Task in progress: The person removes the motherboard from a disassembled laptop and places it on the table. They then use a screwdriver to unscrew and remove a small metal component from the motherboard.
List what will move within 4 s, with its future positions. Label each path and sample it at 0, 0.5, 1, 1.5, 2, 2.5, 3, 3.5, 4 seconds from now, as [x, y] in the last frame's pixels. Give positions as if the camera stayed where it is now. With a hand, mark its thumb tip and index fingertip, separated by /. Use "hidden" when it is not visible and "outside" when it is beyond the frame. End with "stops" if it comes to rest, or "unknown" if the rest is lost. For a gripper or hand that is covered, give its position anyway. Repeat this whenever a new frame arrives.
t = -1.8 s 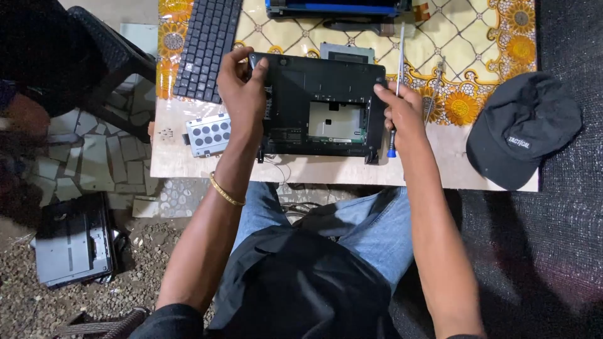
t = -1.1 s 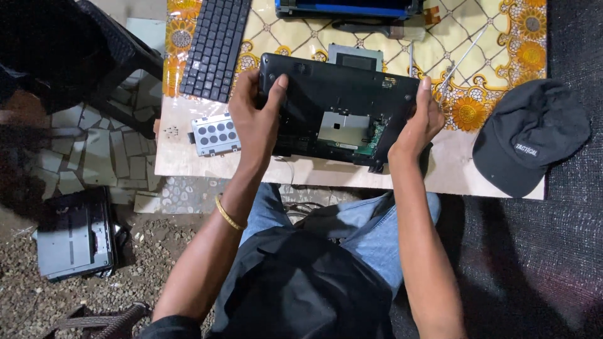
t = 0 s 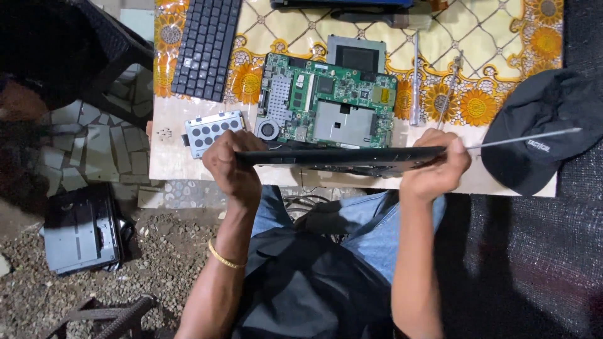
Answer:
black laptop shell with hinged screen: [339, 158] [331, 183] [327, 183] [322, 184] [306, 165] [298, 167] [299, 166] [316, 169] [322, 171]
green motherboard assembly: [328, 104] [320, 107] [317, 105] [320, 95] outside outside outside stops
screwdriver with blue cap: [476, 147] [417, 87] [416, 85] [422, 74] outside outside outside [417, 103] [434, 99]
left hand: [223, 146]/[248, 162] [229, 190]/[249, 193] [259, 217]/[265, 208] [248, 218]/[264, 210] [244, 218]/[262, 213] [244, 216]/[262, 211] [244, 219]/[261, 213] [236, 240]/[261, 223] [249, 248]/[244, 204]
right hand: [463, 137]/[432, 155] [382, 74]/[392, 82] [385, 82]/[394, 75] [397, 69]/[405, 65] outside outside outside [385, 94]/[404, 86] [409, 96]/[426, 74]

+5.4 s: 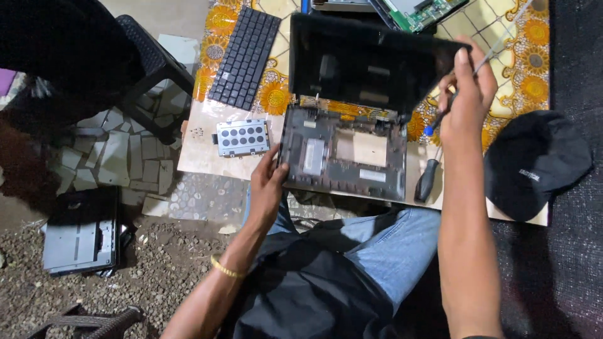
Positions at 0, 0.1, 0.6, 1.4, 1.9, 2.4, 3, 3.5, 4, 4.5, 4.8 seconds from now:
black laptop shell with hinged screen: [351, 115] [352, 105] [353, 97] [346, 95] [346, 93] [345, 91] [341, 86] [341, 86] [341, 86] [350, 103] [351, 110]
green motherboard assembly: [419, 11] [419, 11] [419, 11] [419, 11] [419, 11] [419, 11] [419, 11] outside outside outside outside
screwdriver with blue cap: [468, 77] [465, 69] [462, 58] [443, 106] [488, 78] [462, 61] [461, 47] [473, 14] outside outside [545, 53]
left hand: [284, 164]/[279, 143] [287, 152]/[284, 131] [287, 143]/[284, 125] [279, 140]/[279, 121] [281, 143]/[276, 123] [288, 136]/[279, 123] [279, 188]/[279, 179] [257, 195]/[264, 194] [300, 138]/[286, 111] [297, 134]/[307, 135] [297, 155]/[299, 140]
right hand: [460, 53]/[454, 40] [460, 44]/[457, 30] [444, 43]/[463, 19] [423, 100]/[426, 101] [472, 67]/[465, 73] [442, 38]/[450, 32] outside/[450, 16] outside outside outside [551, 16]/[554, 30]

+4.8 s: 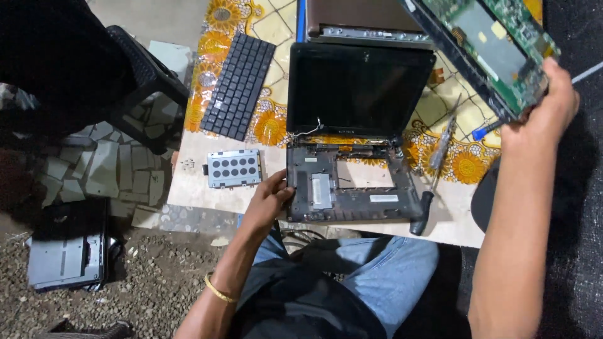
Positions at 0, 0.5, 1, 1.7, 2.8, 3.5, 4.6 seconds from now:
black laptop shell with hinged screen: [347, 143] [351, 112] [355, 101] [353, 113] stops
green motherboard assembly: [485, 49] [535, 125] [370, 160] [348, 162] stops
screwdriver with blue cap: [542, 98] [584, 206] [453, 174] [415, 173] [346, 269] [325, 250] [317, 233]
left hand: [292, 187]/[294, 170] [291, 155]/[293, 135] [287, 143]/[288, 130] [293, 174]/[288, 157] [316, 293]/[307, 287] [302, 278]/[299, 270] [291, 229]/[301, 226]
right hand: [548, 64]/[550, 74] outside/[600, 148] [431, 162]/[440, 162] [392, 161]/[405, 154] [328, 268]/[315, 264] [322, 242]/[303, 246] [343, 228]/[321, 228]

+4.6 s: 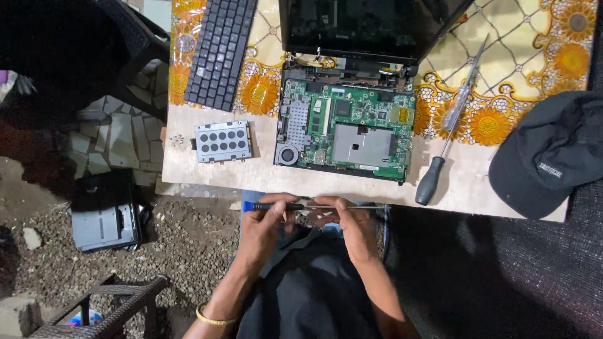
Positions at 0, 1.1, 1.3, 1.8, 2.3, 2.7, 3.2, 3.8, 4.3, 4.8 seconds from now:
green motherboard assembly: [345, 130] [344, 142] [338, 143] [334, 140] [330, 132] stops
screwdriver with blue cap: [311, 206] [404, 201] [405, 195] [405, 170] [401, 164] [403, 165] [401, 168] [400, 166] [414, 173] [361, 227]
left hand: [282, 204]/[294, 199] [296, 167]/[296, 167] [288, 168]/[291, 168] [286, 164]/[286, 164] [271, 150]/[277, 151] [276, 165]/[277, 152] [277, 154]/[276, 153] [285, 138]/[281, 141] [296, 190]/[294, 192] [328, 258]/[325, 238]
right hand: [338, 200]/[317, 200] [389, 170]/[410, 161] [382, 166]/[406, 158] [378, 155]/[402, 131] [371, 149]/[397, 129] [373, 149]/[399, 125] [372, 148]/[399, 127] [373, 150]/[401, 126] [385, 152]/[404, 133] [358, 199]/[350, 192]

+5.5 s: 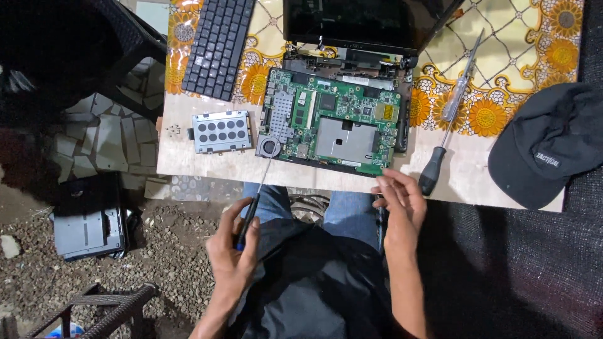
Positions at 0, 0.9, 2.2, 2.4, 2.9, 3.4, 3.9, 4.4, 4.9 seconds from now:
screwdriver with blue cap: [256, 200] [245, 186] [245, 120] [256, 121] [308, 109] [304, 92] [295, 85] [287, 90] [308, 81]
left hand: [255, 223]/[251, 203] [239, 207]/[240, 186] [271, 114]/[268, 119] [285, 118]/[278, 121] [326, 110]/[310, 116] [312, 92]/[309, 86] [310, 70]/[282, 81] [321, 85]/[264, 89] [330, 102]/[310, 68]
right hand: [380, 182]/[384, 173] [373, 168]/[399, 148] [378, 161]/[403, 143] [377, 164]/[403, 145] [304, 128]/[304, 118] [292, 119]/[286, 112] [288, 104]/[291, 89] [284, 109]/[295, 97] [298, 105]/[305, 88]

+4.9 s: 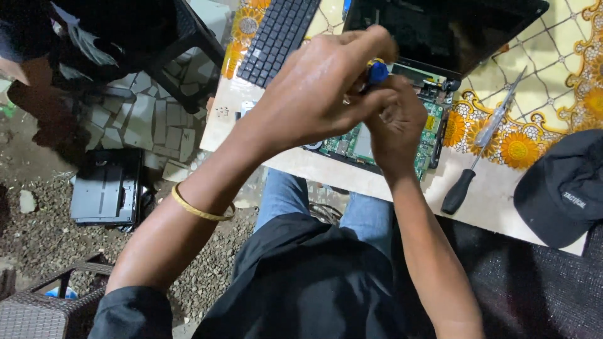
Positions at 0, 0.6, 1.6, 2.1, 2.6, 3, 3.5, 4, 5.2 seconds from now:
screwdriver with blue cap: [373, 77] [374, 79] [371, 80] [362, 64] [383, 78] [282, 91] [204, 100] [290, 107] [319, 85]
left hand: [391, 98]/[383, 63] [391, 99]/[384, 66] [374, 89]/[369, 68] [371, 67]/[354, 63] [396, 67]/[370, 67] [283, 61]/[257, 66] [191, 78]/[177, 82] [283, 82]/[267, 87] [340, 83]/[317, 95]
right hand: [357, 98]/[364, 86] [352, 107]/[360, 92] [345, 107]/[350, 104] [367, 123]/[373, 93] [356, 132]/[355, 127] [487, 180]/[487, 176] [486, 203]/[503, 190] [494, 200]/[500, 194] [537, 202]/[535, 199]

